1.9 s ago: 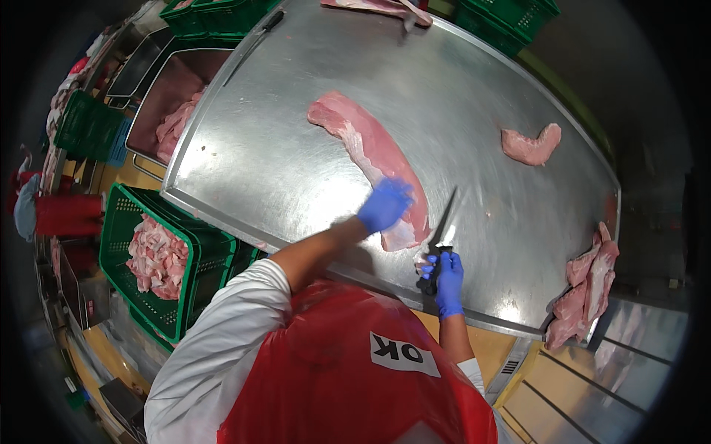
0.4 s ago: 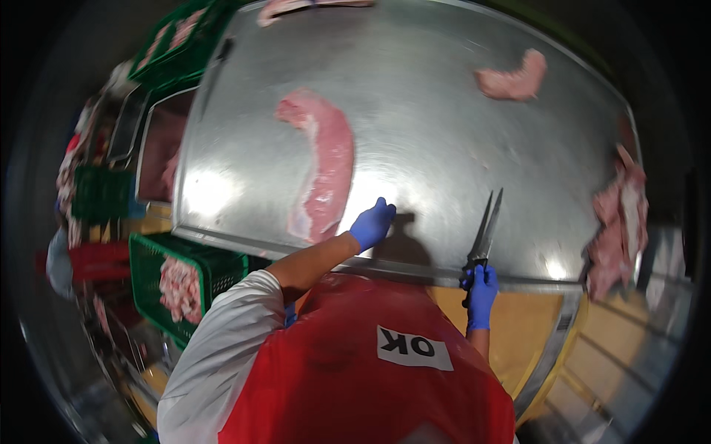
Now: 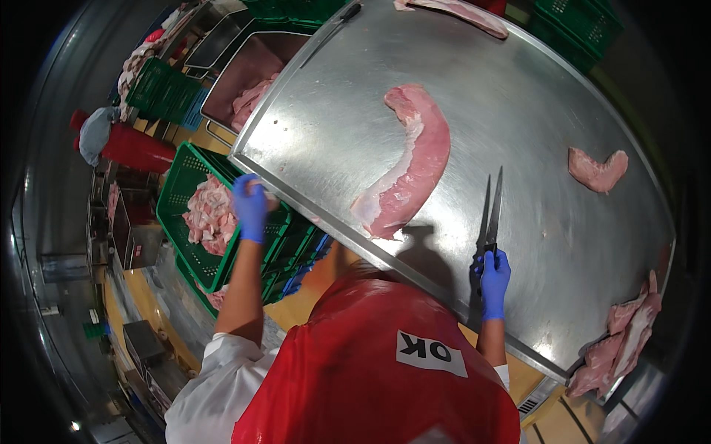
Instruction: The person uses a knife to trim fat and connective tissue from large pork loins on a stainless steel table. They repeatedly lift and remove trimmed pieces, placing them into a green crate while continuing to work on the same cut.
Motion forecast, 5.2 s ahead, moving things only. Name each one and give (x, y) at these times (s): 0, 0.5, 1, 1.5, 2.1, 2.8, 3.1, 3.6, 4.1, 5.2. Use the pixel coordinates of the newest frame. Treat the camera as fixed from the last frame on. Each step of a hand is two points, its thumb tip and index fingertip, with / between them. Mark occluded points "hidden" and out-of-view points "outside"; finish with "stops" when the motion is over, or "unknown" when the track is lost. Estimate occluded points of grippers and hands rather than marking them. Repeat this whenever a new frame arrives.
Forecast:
black-handled knife: (493, 224) (498, 237) (515, 289) (515, 307) (491, 278) (478, 277) (477, 283) (479, 273) (478, 276) (477, 252)
large pork loin: (418, 164) (418, 164) (422, 162) (464, 210) (439, 245) (444, 268) (448, 275) (455, 278) (458, 276) (462, 265)
small fat scrap: (267, 198) (193, 211) hidden hidden hidden hidden hidden hidden hidden hidden
left hand: (261, 182)/(259, 177) (220, 194)/(214, 188) (430, 128)/(403, 110) (457, 220)/(469, 190) (462, 257)/(467, 244) (461, 265)/(462, 258) (468, 264)/(466, 260) (470, 260)/(466, 257) (475, 251)/(471, 248) (477, 223)/(476, 220)
right hand: (488, 254)/(485, 253) (491, 265)/(490, 264) (499, 318)/(499, 315) (495, 331)/(495, 327) (478, 306)/(475, 305) (466, 304)/(467, 300) (468, 310)/(466, 308) (471, 301)/(468, 302) (470, 304)/(462, 309) (471, 273)/(464, 279)

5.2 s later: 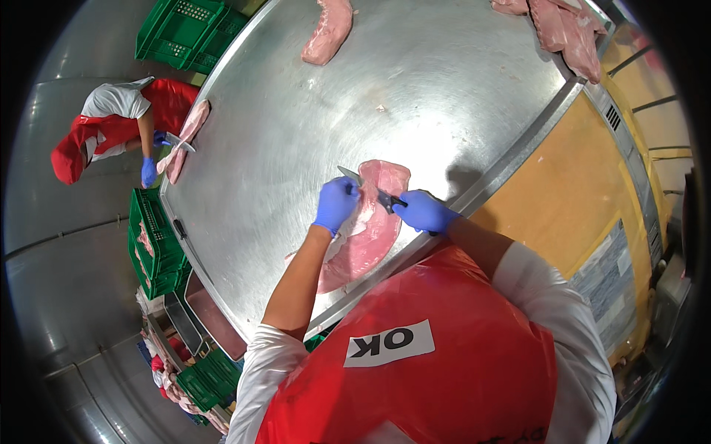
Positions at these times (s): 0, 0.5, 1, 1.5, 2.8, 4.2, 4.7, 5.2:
black-handled knife: (380, 195) (439, 153) (400, 199) (423, 192) (402, 198) (438, 176) (407, 202) (391, 195)
left hand: (355, 186)/(353, 185) (375, 201)/(383, 184) (368, 198)/(369, 191) (368, 205)/(371, 199) (374, 187)/(377, 185) (379, 197)/(376, 185) (367, 198)/(369, 195) (369, 187)/(373, 186)
right hand: (400, 208)/(408, 213) (458, 186)/(459, 192) (429, 217)/(435, 221) (450, 213)/(455, 214) (421, 208)/(427, 209) (468, 197)/(469, 205) (431, 212)/(437, 218) (408, 199)/(414, 204)

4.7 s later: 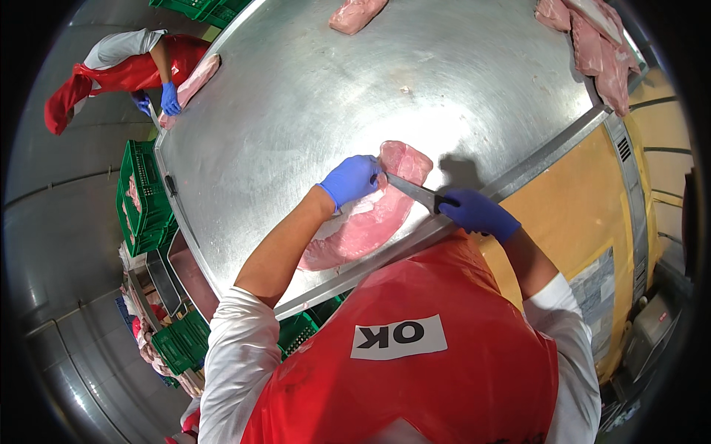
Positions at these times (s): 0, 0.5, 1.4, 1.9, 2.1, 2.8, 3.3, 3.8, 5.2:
black-handled knife: (418, 192) (401, 182) (409, 184) (405, 186) (396, 184) (398, 199) (383, 207) (381, 211) (371, 228)
large pork loin: (372, 218) (374, 216) (380, 208) (377, 204) (377, 204) (378, 205) (380, 205) (379, 200) (364, 199)
long strip of pork trimming: hidden hidden hidden hidden hidden (362, 171) (357, 169) (344, 173) (300, 191)
left hand: (375, 180)/(378, 178) (379, 170)/(383, 169) (374, 159)/(376, 158) (364, 151)/(369, 150) (360, 150)/(366, 148) (358, 148)/(363, 146) (354, 145)/(356, 147) (341, 146)/(343, 147) (283, 165)/(291, 158)
right hand: (441, 206)/(445, 212) (419, 189)/(423, 195) (425, 191)/(428, 195) (431, 192)/(435, 199) (418, 190)/(423, 195) (426, 212)/(428, 216) (408, 232)/(413, 237) (401, 232)/(406, 239) (396, 247)/(406, 255)

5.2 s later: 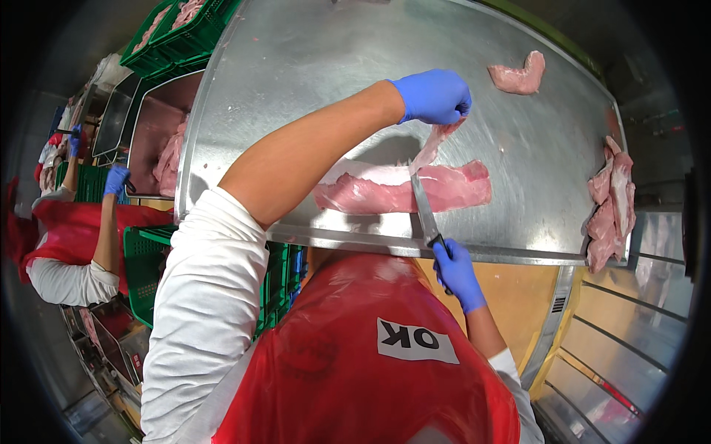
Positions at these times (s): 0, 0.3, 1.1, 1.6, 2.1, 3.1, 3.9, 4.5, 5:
black-handled knife: (425, 214) (421, 206) (407, 198) (445, 198) (457, 210) (443, 184) (415, 168) (471, 209) (436, 193)
long strip of pork trimming: (433, 141) (428, 137) (405, 116) (369, 102) (337, 130) (299, 168) (299, 168) (299, 168) hidden
left hand: (454, 116)/(457, 118) (447, 108)/(451, 110) (416, 74)/(420, 73) (362, 62)/(368, 60) (337, 165)/(332, 161) (360, 210)/(364, 189) (362, 209)/(364, 190) (405, 164)/(393, 165) (405, 153)/(403, 155)
right hand: (435, 242)/(436, 254) (432, 237)/(431, 246) (415, 217)/(417, 229) (455, 230)/(453, 239) (460, 237)/(456, 246) (459, 202)/(461, 215) (434, 178)/(438, 190) (478, 234)/(474, 244) (451, 212)/(451, 225)

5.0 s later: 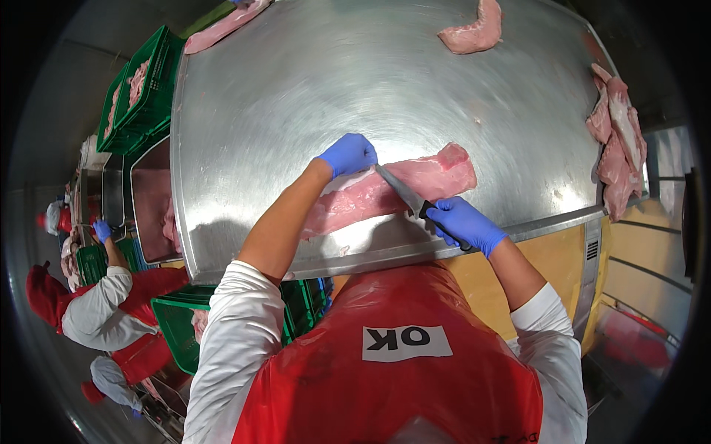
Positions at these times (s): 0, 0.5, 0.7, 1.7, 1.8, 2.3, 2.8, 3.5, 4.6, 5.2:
black-handled knife: (410, 198) (396, 199) (389, 199) (379, 196) (376, 193) (381, 195) (376, 204) (366, 202) (474, 210) (440, 221)
large pork loin: (383, 192) (381, 191) (381, 190) (380, 191) (379, 191) (379, 190) (379, 191) (376, 190) (386, 198) (385, 207)
left hand: (372, 161)/(372, 164) (368, 152)/(372, 156) (365, 147)/(368, 151) (349, 137)/(349, 139) (349, 136)/(350, 138) (346, 137)/(348, 139) (340, 133)/(341, 134) (324, 128)/(326, 128) (330, 210)/(332, 205) (346, 204)/(341, 215)
right hand: (430, 213)/(435, 226) (413, 214)/(417, 225) (407, 218)/(410, 228) (397, 215)/(402, 225) (396, 210)/(400, 220) (400, 215)/(402, 223) (394, 224)/(394, 230) (384, 226)/(386, 230) (480, 243)/(480, 251) (461, 251)/(461, 257)

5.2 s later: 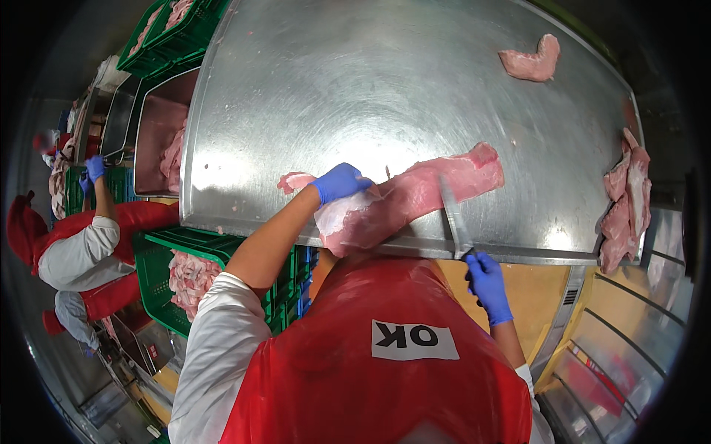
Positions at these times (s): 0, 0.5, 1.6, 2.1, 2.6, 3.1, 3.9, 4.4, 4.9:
black-handled knife: (457, 224) (407, 224) (390, 218) (401, 215) (392, 209) (389, 218) (433, 236) (411, 226) (378, 215)
large pork loin: (405, 195) (403, 196) (396, 197) (391, 193) (390, 193) (390, 192) (404, 184) (404, 186) (403, 190)
left hand: (371, 181)/(361, 191) (365, 168)/(363, 174) (369, 170)/(370, 173) (375, 158)/(376, 161) (360, 156)/(359, 159) (349, 157)/(349, 158) (344, 179)/(343, 162) (335, 186)/(331, 180) (343, 186)/(340, 179)
right hand: (470, 257)/(467, 264) (427, 251)/(427, 259) (400, 248)/(403, 254) (413, 241)/(417, 251) (406, 241)/(408, 249) (399, 246)/(402, 247) (440, 274)/(438, 274) (425, 265)/(425, 264) (394, 236)/(396, 237)

